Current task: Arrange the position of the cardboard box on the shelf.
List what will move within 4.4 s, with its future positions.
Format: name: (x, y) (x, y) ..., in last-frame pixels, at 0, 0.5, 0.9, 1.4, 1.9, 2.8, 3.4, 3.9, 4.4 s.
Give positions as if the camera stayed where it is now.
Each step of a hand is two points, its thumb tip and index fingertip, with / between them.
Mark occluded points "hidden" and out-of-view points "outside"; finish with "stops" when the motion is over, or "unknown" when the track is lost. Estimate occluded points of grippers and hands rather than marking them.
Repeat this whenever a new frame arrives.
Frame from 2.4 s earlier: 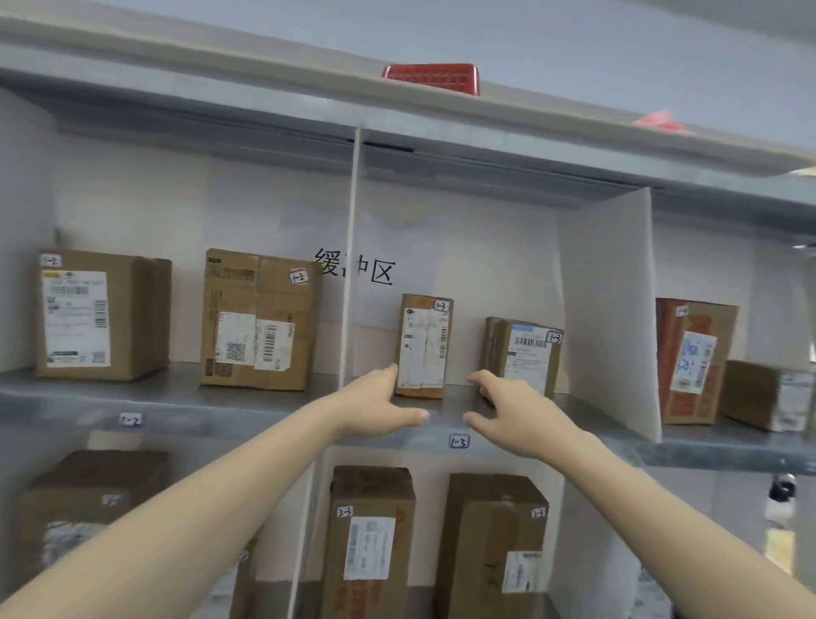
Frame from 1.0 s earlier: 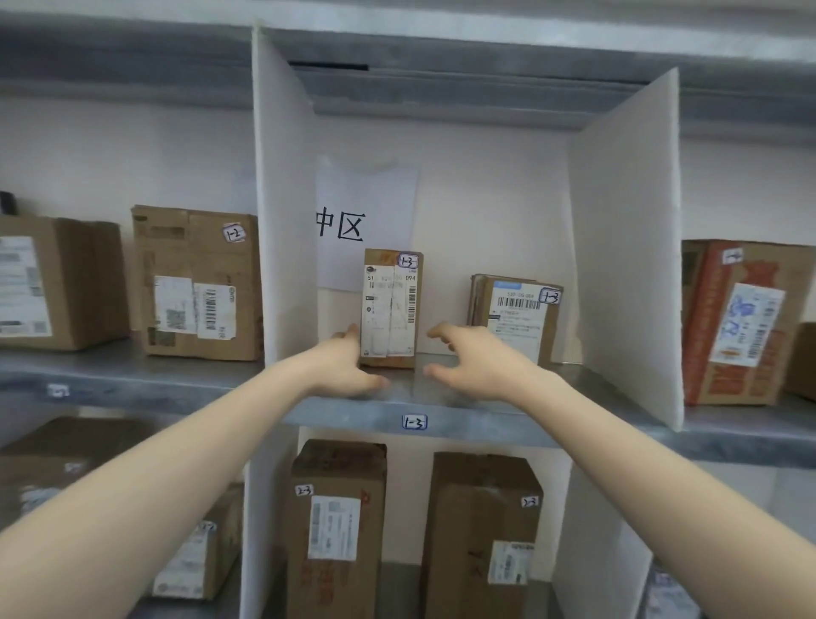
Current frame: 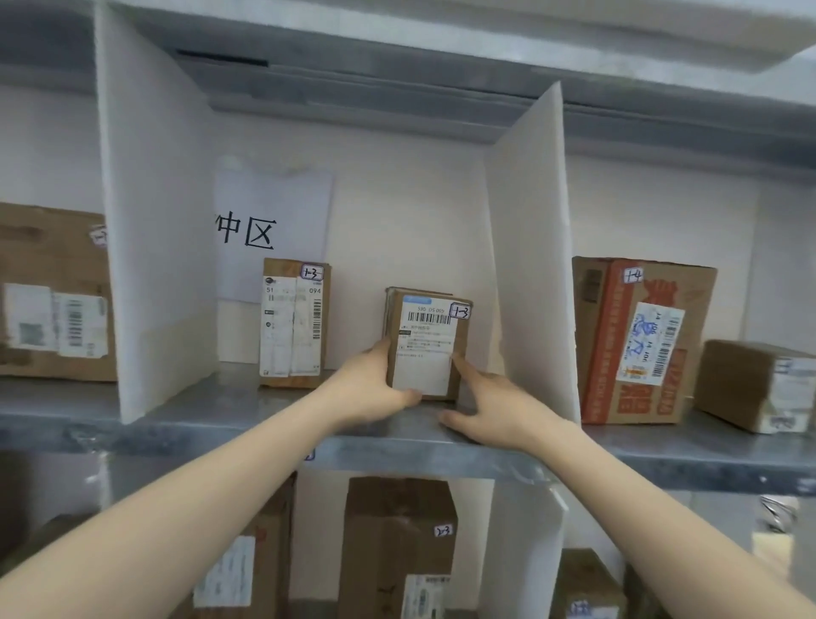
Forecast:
large box with red stripe: (641, 341) (641, 341) (641, 341) (641, 341) (641, 341) (621, 340) (600, 340) stops
small box marked 9500: (757, 387) (757, 387) (757, 387) (757, 387) (757, 387) (757, 387) (757, 387) (722, 378) (692, 369)
left hand: (423, 389)/(415, 341) (418, 391)/(388, 339) (446, 424)/(410, 352) (608, 544)/(557, 428) (730, 455)/(647, 348) (681, 405)/(614, 316) outside/(751, 331) outside/(764, 362) (801, 427)/(745, 371)
right hand: (437, 412)/(446, 345) (443, 400)/(442, 363) (474, 413)/(469, 366) (647, 458)/(636, 407) (719, 428)/(716, 348) (715, 394)/(709, 327) outside outside outside

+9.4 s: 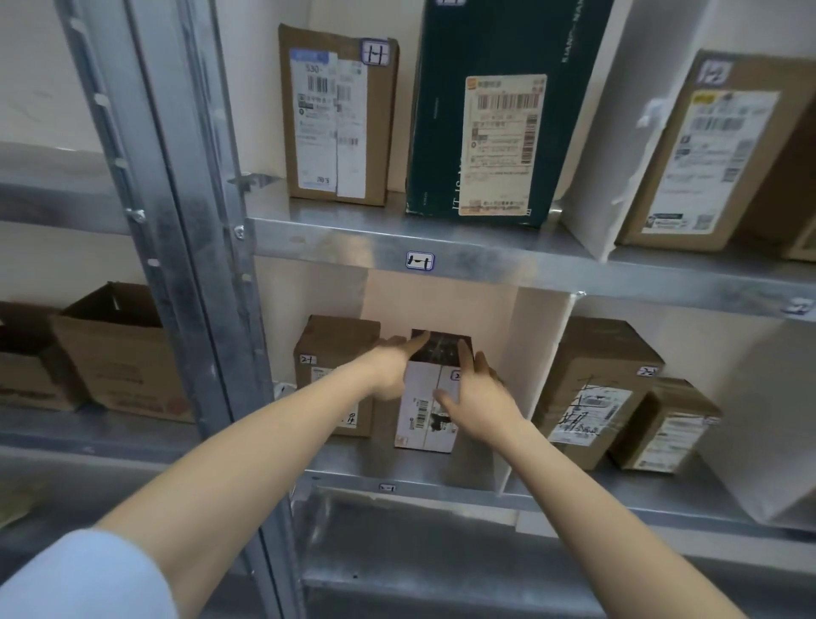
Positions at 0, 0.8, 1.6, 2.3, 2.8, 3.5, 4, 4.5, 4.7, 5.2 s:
white box with black top: (432, 392) (443, 385) (451, 387) stops
tall box with scribbled label: (597, 393) (597, 393) (597, 393) (597, 393) (576, 397) (556, 390) (538, 387) stops
left hand: (398, 380)/(422, 326) (408, 374)/(425, 331) (475, 449)/(468, 379) (703, 529)/(657, 417) (636, 411)/(598, 328) (577, 402)/(566, 325) (687, 378)/(676, 314) (699, 443)/(672, 376) (702, 446)/(675, 386) (691, 429)/(681, 377)
right hand: (435, 388)/(462, 338) (455, 385)/(473, 328) (479, 459)/(488, 405) (754, 545)/(731, 474) (716, 425)/(716, 355) (649, 403)/(640, 356) (730, 391)/(716, 345) (741, 457)/(729, 401) (735, 455)/(713, 407) (734, 446)/(724, 401)

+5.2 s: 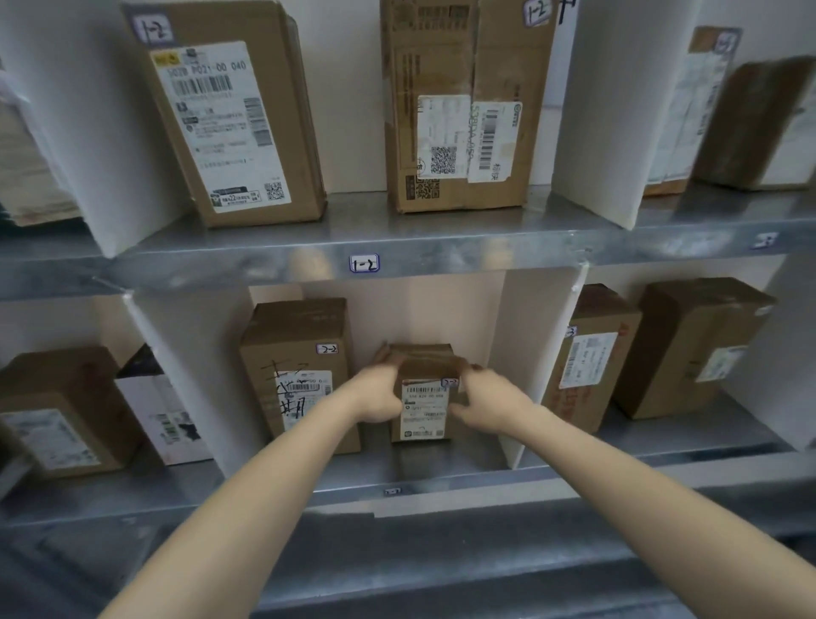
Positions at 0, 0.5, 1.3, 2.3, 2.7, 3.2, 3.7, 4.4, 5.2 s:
tall box with red print: (590, 357) (590, 357) (590, 357) (565, 365) (559, 367) (538, 365) stops
wide brown box with small label: (695, 347) (695, 347) (695, 347) (695, 347) (695, 347) (685, 350) (677, 353) (708, 356) (701, 353)
left hand: (401, 398)/(405, 345) (434, 394)/(447, 357) (644, 392)/(616, 330) (602, 333)/(568, 296) (631, 298)/(593, 273) (734, 308)/(697, 284) (726, 301)/(678, 297) (778, 311)/(726, 280) outside
right hand: (446, 406)/(450, 361) (488, 409)/(484, 362) (746, 425)/(717, 371) (643, 349)/(623, 316) (670, 318)/(652, 273) (764, 331)/(739, 278) (759, 335)/(731, 291) outside/(797, 283) outside

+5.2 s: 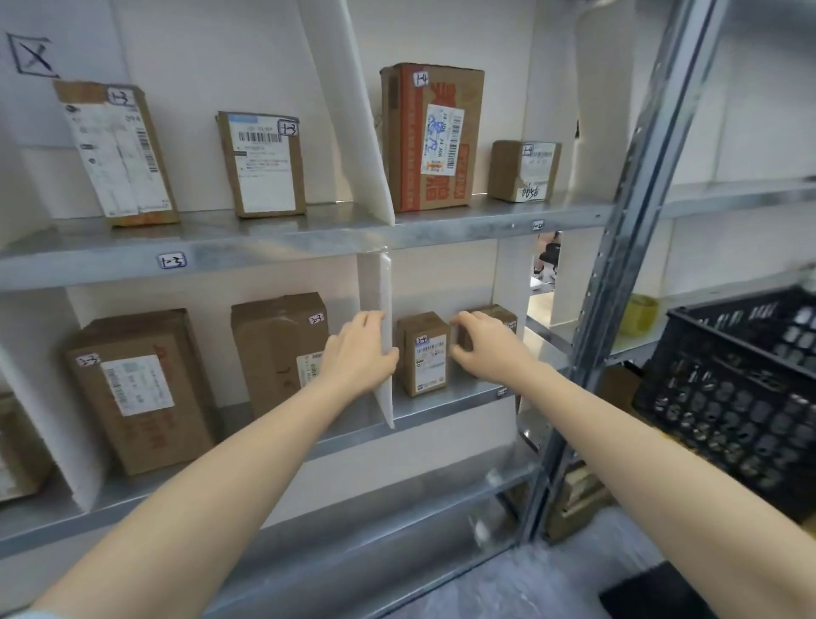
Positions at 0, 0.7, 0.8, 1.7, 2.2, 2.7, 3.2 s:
left hand: (392, 344)/(380, 309) (445, 344)/(422, 318) (441, 342)/(418, 317) (416, 341)/(407, 325) (424, 313)/(425, 291) (479, 313)/(471, 301) (485, 319)/(476, 325)
right hand: (451, 345)/(450, 320) (501, 344)/(486, 316) (491, 339)/(477, 312) (448, 338)/(433, 319) (478, 310)/(462, 292) (507, 321)/(496, 304) (511, 320)/(498, 303)

